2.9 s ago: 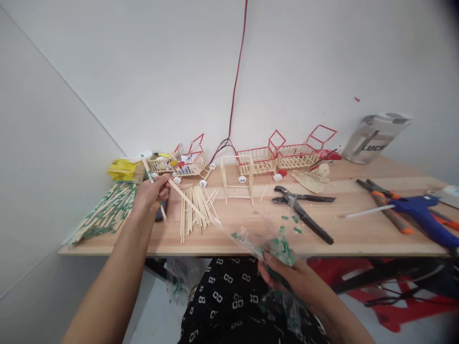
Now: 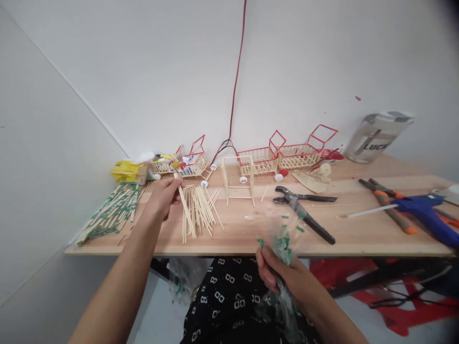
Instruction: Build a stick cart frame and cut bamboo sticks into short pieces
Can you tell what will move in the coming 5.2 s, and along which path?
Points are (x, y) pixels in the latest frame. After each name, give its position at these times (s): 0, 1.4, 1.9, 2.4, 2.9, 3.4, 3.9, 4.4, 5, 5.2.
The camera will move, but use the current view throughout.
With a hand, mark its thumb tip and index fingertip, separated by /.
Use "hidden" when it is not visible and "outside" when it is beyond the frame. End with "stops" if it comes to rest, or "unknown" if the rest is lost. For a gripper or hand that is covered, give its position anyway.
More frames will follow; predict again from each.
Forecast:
bunch of clear green-printed wrappers: (280, 263) (266, 262) (214, 224) (154, 229) (228, 240) (265, 242) (258, 250) (254, 239) (252, 258) (251, 265)
left hand: (184, 178)/(183, 187) (282, 261)/(280, 255) (224, 219)/(223, 223) (165, 208)/(163, 216) (237, 224)/(250, 242) (261, 249)/(270, 246) (255, 255)/(262, 235) (252, 259)/(263, 246) (255, 260)/(255, 264) (252, 259)/(252, 267)
right hand: (259, 248)/(260, 269) (261, 236)/(246, 231) (246, 262)/(246, 276) (289, 250)/(302, 276) (284, 254)/(294, 277) (257, 275)/(250, 287) (266, 226)/(264, 244) (265, 222)/(263, 240) (255, 235)/(249, 243) (256, 238)/(246, 235)

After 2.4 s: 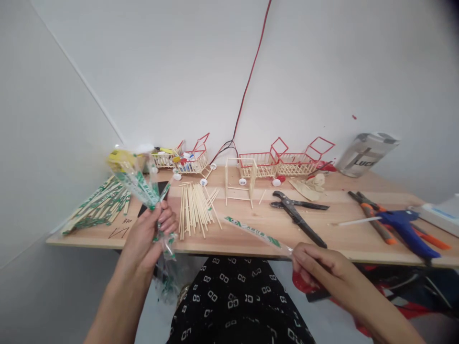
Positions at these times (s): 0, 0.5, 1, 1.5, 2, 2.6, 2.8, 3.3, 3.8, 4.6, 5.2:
bunch of clear green-printed wrappers: (158, 222) (231, 239) (268, 243) (260, 250) (257, 239) (255, 257) (253, 264) (248, 257) (246, 258) (241, 255) (245, 265)
left hand: (170, 202)/(167, 210) (242, 224)/(253, 242) (262, 249)/(270, 247) (256, 255)/(264, 236) (255, 258)/(268, 246) (256, 260)/(256, 264) (254, 259)/(254, 266) (242, 244)/(248, 247) (248, 255)/(247, 250) (237, 248)/(244, 252) (246, 261)/(252, 261)
right hand: (291, 252)/(300, 278) (285, 255)/(292, 278) (262, 273)/(255, 285) (270, 227)/(266, 245) (269, 223)/(265, 240) (260, 235)/(252, 243) (259, 239)/(248, 235) (254, 251)/(251, 244) (249, 255)/(247, 248) (247, 254)/(245, 257) (253, 266)/(256, 266)

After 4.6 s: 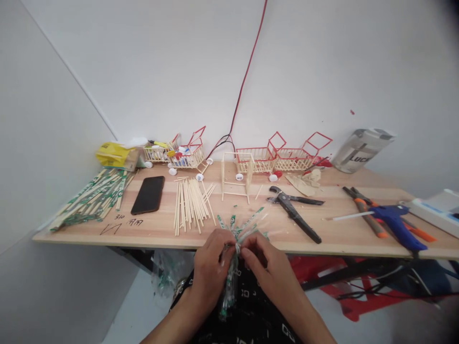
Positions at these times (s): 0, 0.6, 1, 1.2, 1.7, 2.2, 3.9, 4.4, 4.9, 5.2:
bunch of clear green-printed wrappers: (236, 250) (240, 261) (238, 258) (234, 245) (241, 216) (242, 156) hidden hidden hidden hidden
left hand: (233, 244)/(239, 248) (242, 257)/(247, 257) (239, 252)/(246, 251) (231, 240)/(236, 238) (239, 213)/(245, 206) (219, 152)/(218, 159) unknown
right hand: (243, 250)/(240, 252) (248, 262)/(251, 261) (253, 250)/(260, 261) (267, 235)/(269, 244) (258, 208)/(262, 223) (272, 152)/(289, 167) (251, 226)/(248, 227) (271, 187)/(266, 189) (282, 177)/(278, 181) (282, 172)/(278, 176)

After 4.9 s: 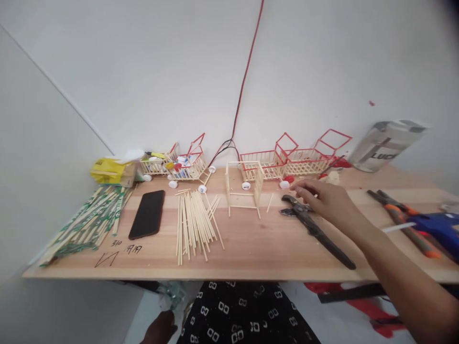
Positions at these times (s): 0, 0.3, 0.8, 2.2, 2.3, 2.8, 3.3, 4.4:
left hand: (173, 331)/(178, 330) (188, 323)/outside (216, 235)/(212, 231) (193, 234)/(194, 240) (193, 235)/(195, 238) (201, 211)/(207, 213) (206, 206)/(207, 211) (211, 224)/(215, 222)

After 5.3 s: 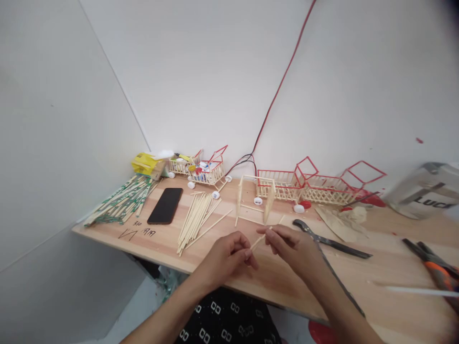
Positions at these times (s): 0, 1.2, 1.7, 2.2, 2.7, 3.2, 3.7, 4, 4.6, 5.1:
long bamboo stick: (210, 228) (216, 222) (209, 214) (236, 248) (244, 260) (247, 295) (298, 286) (294, 250) (253, 223) (247, 228)
short bamboo stick: (257, 243) (257, 249) (259, 243) (255, 233) (251, 242) (246, 259) (258, 247) (257, 239) (244, 235) (240, 250)
left hand: (253, 252)/(249, 253) (213, 224)/(215, 224) (209, 213)/(212, 208) (240, 242)/(242, 239) (243, 244)/(248, 239) (238, 234)/(244, 230) (233, 230)/(234, 234) (237, 235)/(238, 234) (219, 229)/(224, 228) (230, 232)/(237, 231)
right hand: (267, 230)/(260, 233) (253, 236)/(257, 245) (255, 232)/(257, 240) (254, 221)/(249, 218) (247, 228)/(251, 241) (234, 246)/(239, 257) (247, 239)/(242, 253) (255, 240)/(248, 233) (239, 238)/(236, 242) (234, 246)/(234, 255)

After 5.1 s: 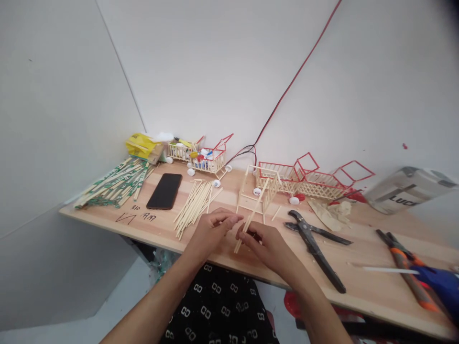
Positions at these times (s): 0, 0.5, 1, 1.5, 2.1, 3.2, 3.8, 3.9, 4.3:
black cutting pliers: (313, 243) (313, 243) (313, 243) (313, 243) (310, 239) hidden (307, 289) (305, 289) (303, 285)
long bamboo stick: (252, 216) (250, 223) (255, 224) (251, 224) (248, 215) (273, 238) (274, 247) stops
short bamboo stick: (242, 236) (245, 251) hidden hidden (245, 238) (258, 263) (254, 266) stops
left hand: (238, 219)/(244, 218) (256, 229)/(249, 230) (256, 233)/(254, 232) (253, 228)/(256, 231) (252, 224)/(252, 232) (279, 248)/(273, 258) (278, 255)/(275, 263) (277, 254)/(274, 262) (273, 252)/(272, 262)
right hand: (239, 233)/(238, 240) (244, 243)/(239, 251) (249, 236)/(251, 249) (249, 235)/(247, 242) (307, 248)/(312, 230) unknown

